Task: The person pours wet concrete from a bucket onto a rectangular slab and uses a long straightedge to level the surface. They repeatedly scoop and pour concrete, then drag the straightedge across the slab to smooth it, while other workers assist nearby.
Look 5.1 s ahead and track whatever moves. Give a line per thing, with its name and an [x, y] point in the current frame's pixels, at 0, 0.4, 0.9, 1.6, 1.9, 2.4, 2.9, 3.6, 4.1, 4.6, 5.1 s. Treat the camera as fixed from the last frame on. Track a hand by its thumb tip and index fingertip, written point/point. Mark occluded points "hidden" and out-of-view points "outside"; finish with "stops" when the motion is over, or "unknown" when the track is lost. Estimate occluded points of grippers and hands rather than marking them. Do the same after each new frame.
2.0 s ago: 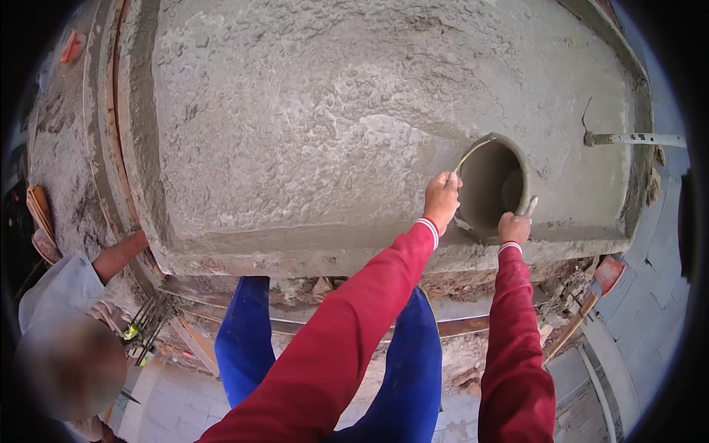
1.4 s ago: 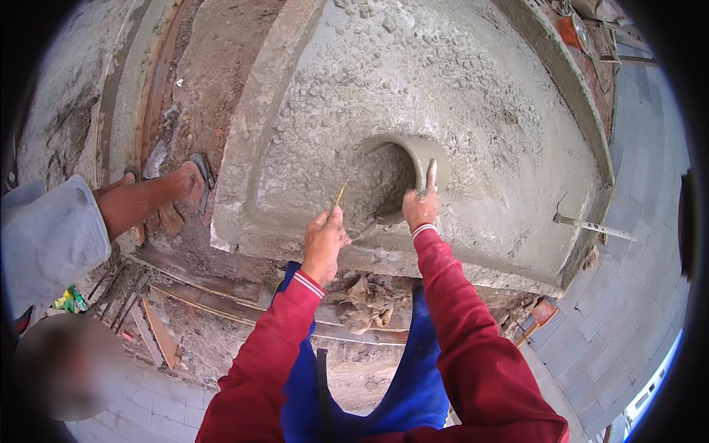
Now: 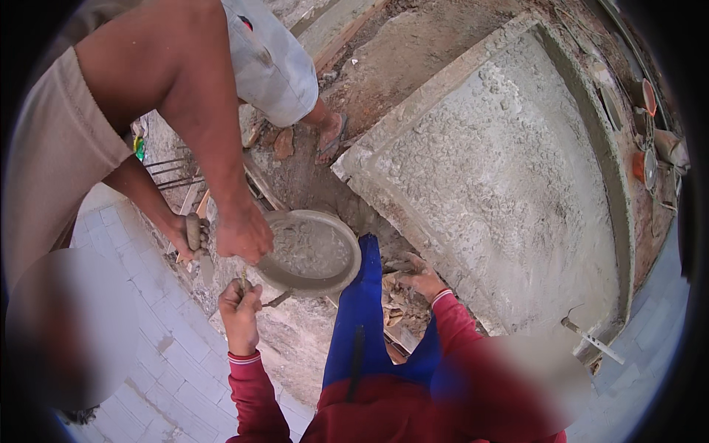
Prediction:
cement-coated orange bucket with yellowish wire handle: [307, 253] [332, 231] [332, 231] [332, 231] [332, 231] [332, 231] [332, 231] [332, 231] [332, 231] [332, 231] [328, 213]
cement-coated orange bucket with wire handle: hidden [305, 221] [308, 215] [517, 249] [547, 301] [530, 229] [459, 164] [397, 233] [284, 191] [261, 152] [261, 152]
left hand: [254, 286]/[251, 294] [229, 261]/[222, 262] [260, 240]/[268, 241] [531, 317]/[524, 315] [545, 301]/[538, 295] [504, 208]/[493, 213] [439, 167]/[426, 175] [406, 286]/[393, 282] [241, 217]/[230, 205] [279, 221]/[264, 207] [287, 245]/[281, 242]
right hand: [398, 281]/[401, 254] [413, 282]/[414, 269] [406, 268]/[409, 262] [489, 258]/[479, 252] [524, 311]/[529, 318] [504, 248]/[528, 252] [448, 193]/[474, 183] [403, 284]/[398, 278] [337, 225]/[341, 213] [377, 251]/[379, 241] [403, 269]/[405, 261]

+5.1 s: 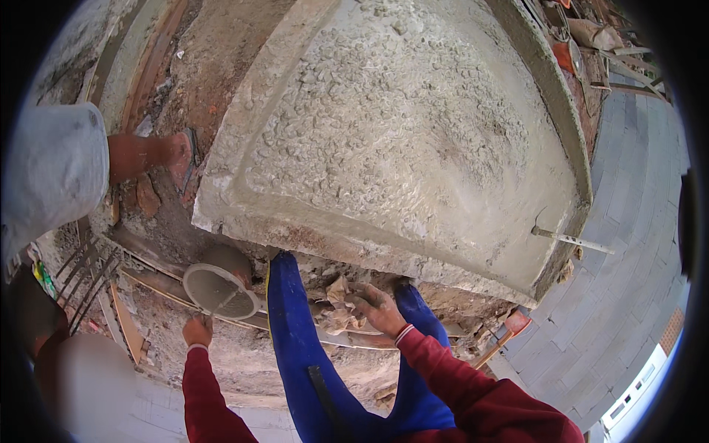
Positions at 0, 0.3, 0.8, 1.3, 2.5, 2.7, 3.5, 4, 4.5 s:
cement-coated orange bucket with yellowish wire handle: [223, 285] outside [594, 234] [535, 205] [385, 112] [406, 162] hidden [123, 350] [123, 350]
cement-coated orange bucket with wire handle: [168, 329] [168, 329] [168, 329] [168, 329] [168, 329] [168, 329] [168, 329] [168, 329] [185, 353]
left hand: [210, 322]/[202, 322] [245, 407]/[240, 409] [539, 287]/[535, 277] [539, 203]/[535, 197] [308, 180]/[316, 204] [368, 210]/[348, 237] outside [198, 299]/[195, 302] [175, 405]/[192, 398]
right hand: [351, 303]/[348, 286] [332, 352]/[330, 303] [469, 209]/[456, 192] [530, 203]/[528, 211] [373, 158]/[395, 122] [362, 193]/[386, 157] [272, 377]/[252, 328] [354, 307]/[349, 283] [280, 339]/[288, 288]

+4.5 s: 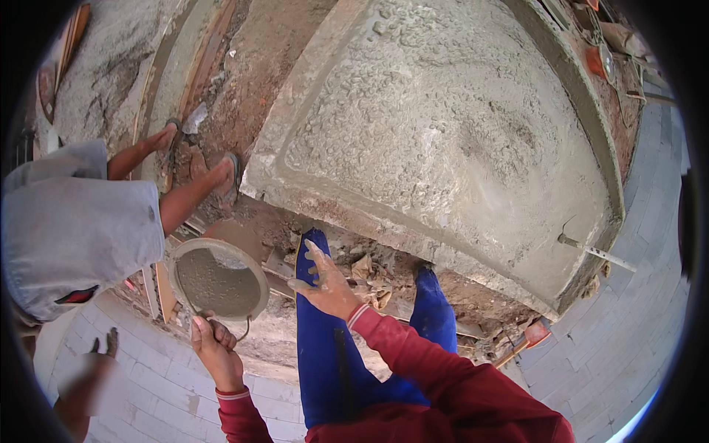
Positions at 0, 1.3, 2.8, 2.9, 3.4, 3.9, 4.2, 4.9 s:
cement-coated orange bucket with yellowish wire handle: [155, 306] [155, 306] [155, 306] [155, 306] [155, 306] [155, 306] [155, 306] [163, 292]
cement-coated orange bucket with wire handle: [219, 274] [440, 177] [206, 291] [205, 290] [216, 274] [218, 273] stops
left hand: [198, 316]/[214, 314] [397, 179]/[388, 188] [206, 315]/[209, 314] [205, 312]/[207, 313] [213, 289]/[215, 293] [218, 301]/[222, 308] [184, 318]/[191, 330] [153, 343]/[165, 345]
right hand: [296, 281]/[310, 243] [435, 210]/[464, 196] [358, 275]/[357, 237] [371, 271]/[369, 235] [365, 257]/[369, 232] [358, 261]/[364, 241] [349, 262]/[348, 241] [300, 280]/[299, 253]

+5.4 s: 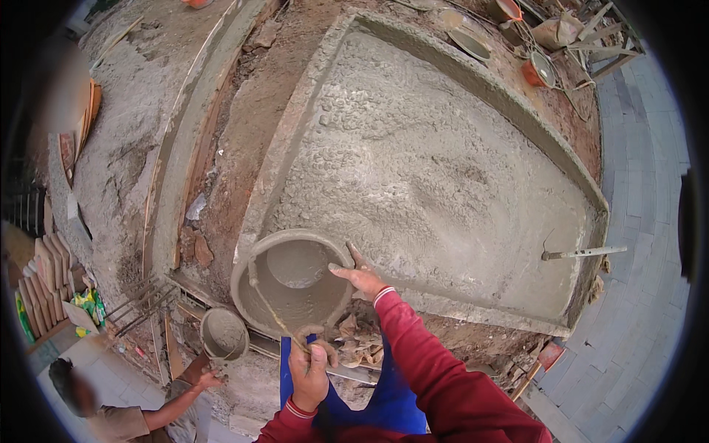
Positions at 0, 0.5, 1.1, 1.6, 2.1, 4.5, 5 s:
cement-coated orange bucket with yellowish wire handle: [294, 282] [474, 250] [398, 189] [308, 194] [341, 228] [209, 299] [209, 299]
left hand: [315, 344]/[322, 335] [459, 234]/[456, 240] [346, 204]/[346, 214] [275, 262]/[280, 269] [328, 250]/[330, 256] [238, 292]/[239, 293] [286, 263]/[286, 269]
right hand: [329, 274]/[339, 252] [468, 272]/[487, 270] [399, 220]/[422, 203] [322, 214]/[318, 180] [367, 246]/[365, 240] [402, 355]/[415, 341] [422, 381]/[420, 380]

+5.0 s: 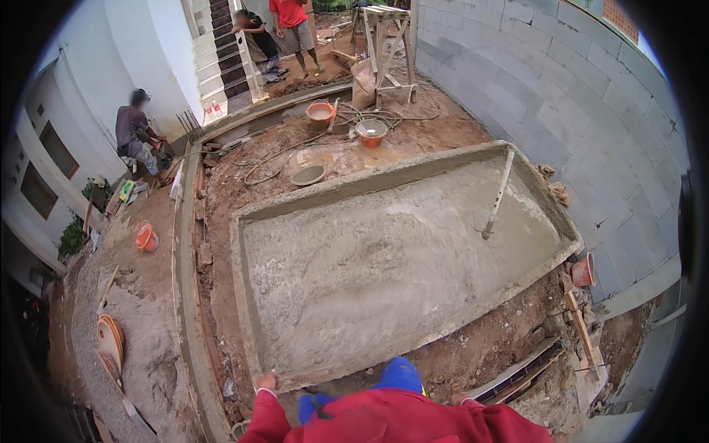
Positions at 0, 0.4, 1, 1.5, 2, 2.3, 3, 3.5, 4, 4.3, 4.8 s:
hoe with yellow and white handle: [497, 202] [497, 202] [497, 202] [497, 202] [497, 202] [497, 202] [497, 202] [497, 202] [497, 202] [502, 211] [483, 202]
left hand: [272, 372]/[274, 376] [292, 325]/[291, 329] [338, 319]/[341, 323] [421, 211]/[415, 215] [390, 221]/[394, 225] [391, 191]/[394, 196] [369, 152]/[375, 151] [375, 192]/[375, 193] [394, 298]/[392, 300] [424, 294]/[420, 298] [500, 197]/[493, 212]
right hand: [449, 401]/[450, 401] [476, 345]/[474, 341] [478, 366]/[474, 366] [510, 239]/[510, 242] [475, 172]/[474, 178] [416, 132]/[415, 139] [374, 127]/[371, 130] [384, 164]/[381, 166] [484, 184]/[480, 177] [515, 206]/[505, 198] [491, 205]/[493, 208]

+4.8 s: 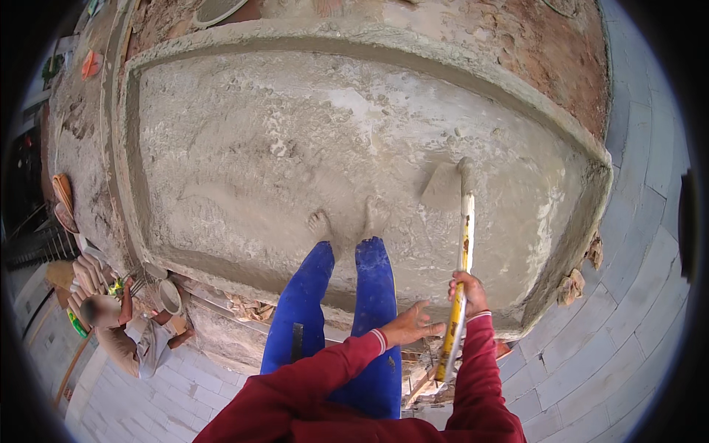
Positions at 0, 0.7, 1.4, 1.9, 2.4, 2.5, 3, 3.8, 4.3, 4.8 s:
hoe with yellow and white handle: [464, 244] [307, 180] [242, 211] [239, 206] [215, 224] [272, 228] [199, 216] [310, 208] [180, 187] [348, 120]
left hand: [443, 327]/[428, 303] [236, 197]/[239, 193] [187, 256]/[188, 242] [175, 227]/[178, 220] [153, 264]/[154, 254] [204, 251]/[207, 241] [132, 257]/[131, 249] [230, 194]/[234, 190] [120, 227]/[118, 218] [251, 127]/[257, 119]
right hand: [456, 273]/[456, 275] [321, 165]/[322, 170] [237, 202]/[241, 205] [250, 208]/[255, 203] [210, 218]/[225, 221] [280, 219]/[286, 222] [190, 211]/[197, 214] [323, 196]/[323, 198] [172, 179]/[175, 182] [374, 113]/[385, 122]

